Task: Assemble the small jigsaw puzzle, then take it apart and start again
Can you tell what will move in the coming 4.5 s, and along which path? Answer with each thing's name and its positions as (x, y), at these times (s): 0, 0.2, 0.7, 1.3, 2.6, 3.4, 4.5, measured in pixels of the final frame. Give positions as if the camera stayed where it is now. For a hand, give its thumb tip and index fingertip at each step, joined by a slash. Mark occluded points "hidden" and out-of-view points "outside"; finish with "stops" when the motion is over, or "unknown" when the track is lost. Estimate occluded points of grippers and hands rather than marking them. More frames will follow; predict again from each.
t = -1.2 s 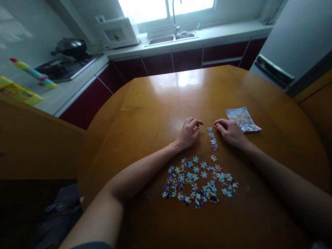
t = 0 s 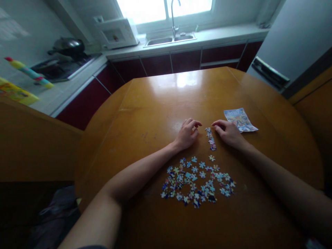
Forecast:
light blue jigsaw piece: (194, 159) (194, 159) (194, 159) (194, 159) (196, 154) (198, 149) (198, 149)
right hand: (215, 127)/(212, 127) (215, 127)/(212, 127) (216, 127)/(212, 127) (210, 132)/(207, 132) (198, 154)/(195, 155) (212, 134)/(207, 135) (220, 134)/(216, 138)

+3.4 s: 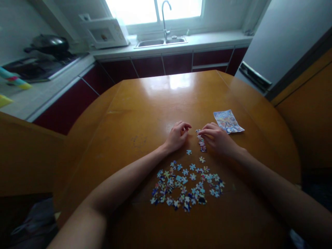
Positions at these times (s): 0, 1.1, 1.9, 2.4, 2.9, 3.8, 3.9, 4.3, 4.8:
left hand: (185, 131)/(192, 129) (186, 131)/(192, 129) (186, 132)/(192, 130) (186, 132)/(192, 130) (187, 131)/(191, 130) (193, 148)/(190, 145) (193, 143)/(189, 143) (188, 131)/(189, 136) (187, 132)/(189, 132)
right hand: (201, 136)/(197, 137) (210, 136)/(207, 139) stops

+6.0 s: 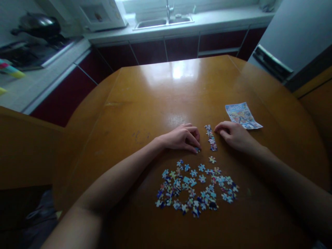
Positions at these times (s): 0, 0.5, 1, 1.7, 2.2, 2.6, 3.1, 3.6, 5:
blue and white jigsaw piece: (229, 180) (229, 180) (229, 180) (229, 180) (227, 177) (214, 118) (207, 122) stops
left hand: (196, 154)/(203, 151) (198, 149)/(204, 145) (195, 127)/(199, 123) (195, 129)/(200, 126) (203, 135)/(206, 135) (209, 143)/(215, 134) (208, 144)/(213, 136) (209, 142)/(214, 136) (191, 117)/(196, 119)
right hand: (220, 131)/(215, 133) (220, 130)/(215, 133) (219, 130)/(214, 133) (231, 171)/(231, 177) (232, 179)/(233, 182) (214, 118)/(216, 119) (207, 121)/(207, 122) (206, 122)/(207, 123) (212, 121)/(205, 125)

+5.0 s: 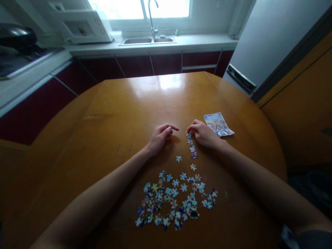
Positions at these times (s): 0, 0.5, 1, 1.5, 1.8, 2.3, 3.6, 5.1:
left hand: (172, 128)/(178, 130) (171, 128)/(176, 130) (176, 131)/(179, 135) (176, 134)/(178, 136) stops
right hand: (193, 131)/(187, 135) (198, 127)/(192, 129) (197, 128)/(191, 130) (194, 129)/(189, 132) (194, 130)/(189, 133) (196, 128)/(191, 131) (206, 175)/(200, 175) (202, 205)/(199, 205)

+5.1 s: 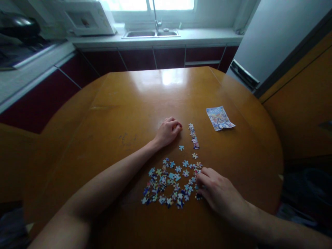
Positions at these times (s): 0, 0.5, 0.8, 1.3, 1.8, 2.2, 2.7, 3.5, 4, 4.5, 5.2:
light blue jigsaw piece: (182, 147) (182, 147) (182, 147) (182, 147) (182, 147) (182, 147) (182, 147) (182, 147) (182, 147) (180, 148) (197, 117)
pale patterned jigsaw piece: (198, 183) (198, 139) (190, 125) (190, 119) (189, 123) stops
left hand: (179, 126)/(182, 129) (187, 131)/(190, 128) (188, 131)/(189, 127) (185, 129)/(188, 129) (189, 137)/(195, 132) (189, 137)/(195, 131) (188, 136)/(195, 131) (184, 130)/(190, 125) (176, 124)/(181, 122) (176, 125)/(182, 124) (186, 132)/(192, 129)
right hand: (202, 189)/(199, 189) (199, 140)/(200, 139) (189, 125)/(191, 125) (191, 118)/(191, 119) (190, 121)/(189, 122) (190, 121)/(189, 123) (198, 116)/(192, 117) (195, 122)/(190, 125) (199, 118)/(193, 120) (182, 149)/(184, 149) (196, 118)/(198, 119)

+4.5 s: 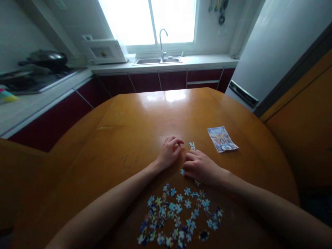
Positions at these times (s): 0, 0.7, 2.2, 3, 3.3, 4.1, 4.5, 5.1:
light blue jigsaw piece: (183, 172) (199, 139) (191, 140) stops
left hand: (179, 146)/(184, 145) (189, 154)/(195, 151) (192, 157)/(197, 150) (192, 157)/(197, 150) (190, 151)/(195, 148) (179, 142)/(181, 144) (179, 144)/(182, 145) (180, 145)/(183, 146)
right hand: (185, 172)/(187, 172) (199, 140)/(201, 141) (193, 140)/(191, 141) (197, 139)/(192, 142) stops

